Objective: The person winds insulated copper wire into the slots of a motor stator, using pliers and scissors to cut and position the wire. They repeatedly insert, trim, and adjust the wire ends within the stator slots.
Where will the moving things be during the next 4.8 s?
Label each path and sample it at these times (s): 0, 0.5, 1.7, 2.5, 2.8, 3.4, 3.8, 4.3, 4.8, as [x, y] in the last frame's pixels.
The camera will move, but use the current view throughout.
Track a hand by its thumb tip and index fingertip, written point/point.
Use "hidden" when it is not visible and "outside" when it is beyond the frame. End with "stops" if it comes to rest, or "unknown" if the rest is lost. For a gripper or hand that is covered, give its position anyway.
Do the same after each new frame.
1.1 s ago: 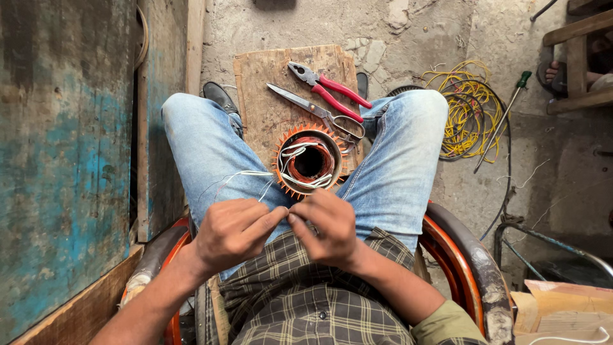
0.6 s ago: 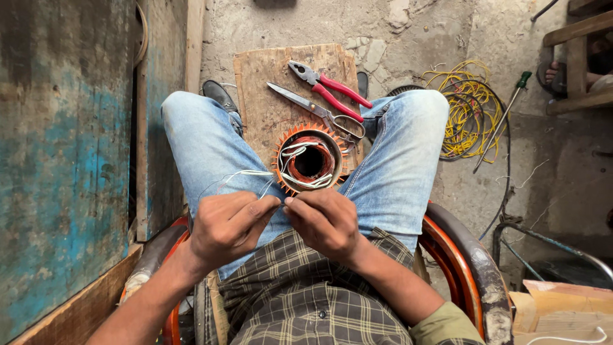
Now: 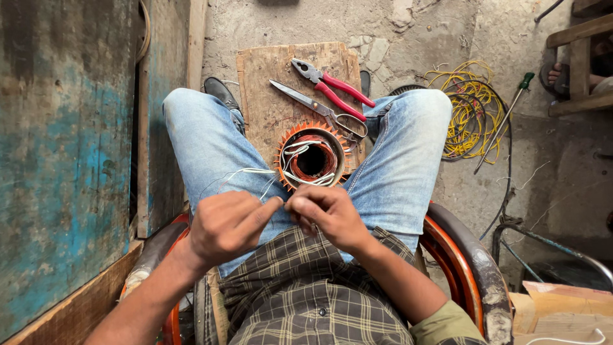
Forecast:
white insulated lead wire: [268, 187] [268, 186] [269, 182] [270, 187] [269, 187] [275, 186] [285, 181] [286, 184] [281, 186]
left hand: [267, 207]/[277, 196] [267, 210]/[280, 198] [268, 201]/[268, 191] [273, 208]/[273, 200] [271, 213]/[283, 200] [283, 213]/[283, 204] [285, 205]/[292, 195] [293, 204]/[292, 197] [281, 202]/[280, 193]
right hand: [293, 205]/[290, 200] [288, 204]/[290, 197] [289, 192]/[289, 183] [291, 202]/[289, 194] [297, 203]/[299, 210] [292, 205]/[294, 198] [306, 194]/[302, 187] [306, 195]/[308, 189] [302, 195]/[304, 185]

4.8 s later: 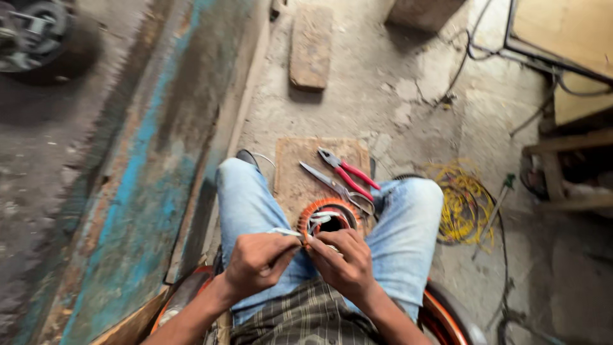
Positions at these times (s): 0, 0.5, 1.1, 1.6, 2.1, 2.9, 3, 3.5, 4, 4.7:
metal scissors: [337, 188] [337, 188] [337, 188] [337, 188] [337, 188] [337, 188] [338, 177] [377, 173] [367, 180] [378, 180]
white insulated lead wire: [295, 239] [293, 241] [296, 243] [293, 240] [290, 241] [283, 248] stops
left hand: [295, 252]/[295, 244] [291, 254]/[298, 245] [289, 256]/[298, 247] [294, 255]/[297, 245] [286, 255]/[294, 245] [281, 217]/[282, 213] [287, 205]/[288, 203] [300, 142]/[303, 141] [306, 142]/[309, 140] [320, 156]/[323, 154]
right hand: [313, 247]/[316, 238] [306, 253]/[304, 250] [312, 252]/[310, 253] [301, 259]/[306, 245] [301, 251]/[299, 250] [348, 196]/[349, 186] [353, 206]/[347, 188] [367, 211]/[372, 177] [333, 226]/[349, 178] [336, 223]/[350, 177]

